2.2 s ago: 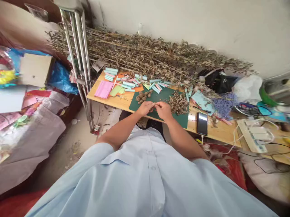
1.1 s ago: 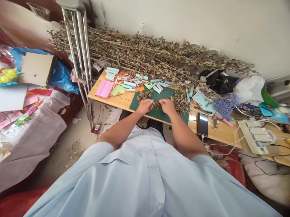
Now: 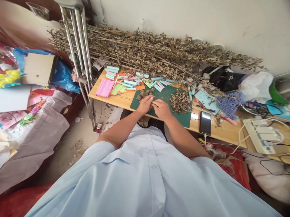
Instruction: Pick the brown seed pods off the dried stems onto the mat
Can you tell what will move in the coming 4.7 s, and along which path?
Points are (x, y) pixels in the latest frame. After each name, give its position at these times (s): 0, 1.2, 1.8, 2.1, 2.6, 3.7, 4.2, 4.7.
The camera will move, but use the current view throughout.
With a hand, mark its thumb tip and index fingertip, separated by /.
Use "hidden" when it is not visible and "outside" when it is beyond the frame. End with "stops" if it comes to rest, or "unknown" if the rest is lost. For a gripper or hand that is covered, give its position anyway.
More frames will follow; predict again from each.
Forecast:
right hand: (153, 105)/(150, 105) (152, 105)/(151, 107) (152, 104)/(149, 104) (152, 105)/(151, 108) (154, 101)/(152, 103) (152, 103)/(150, 104) (152, 104)/(152, 107) (155, 101)/(156, 102)

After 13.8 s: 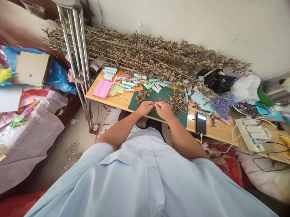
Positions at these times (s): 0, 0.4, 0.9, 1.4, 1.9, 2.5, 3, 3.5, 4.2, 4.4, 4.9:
left hand: (154, 106)/(152, 109) (153, 106)/(152, 110) (153, 104)/(153, 108) (155, 102)/(154, 107) (152, 98)/(152, 103) (152, 99)/(151, 103) (152, 98)/(151, 103) (151, 98)/(152, 101) stops
right hand: (156, 105)/(154, 107) (156, 105)/(155, 106) (155, 104)/(153, 106) (156, 104)/(155, 105) (151, 110)/(154, 112) (158, 104)/(157, 105) (157, 107)/(156, 106) (155, 105)/(153, 102) (151, 106)/(150, 109) (151, 104)/(150, 105) (151, 106)/(148, 106)

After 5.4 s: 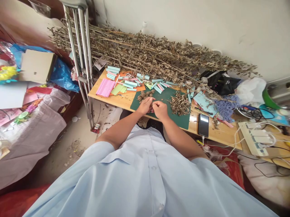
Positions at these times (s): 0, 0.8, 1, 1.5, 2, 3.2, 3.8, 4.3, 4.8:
left hand: (152, 98)/(155, 100) (154, 98)/(156, 101) (153, 98)/(155, 100) (155, 100)/(153, 105) stops

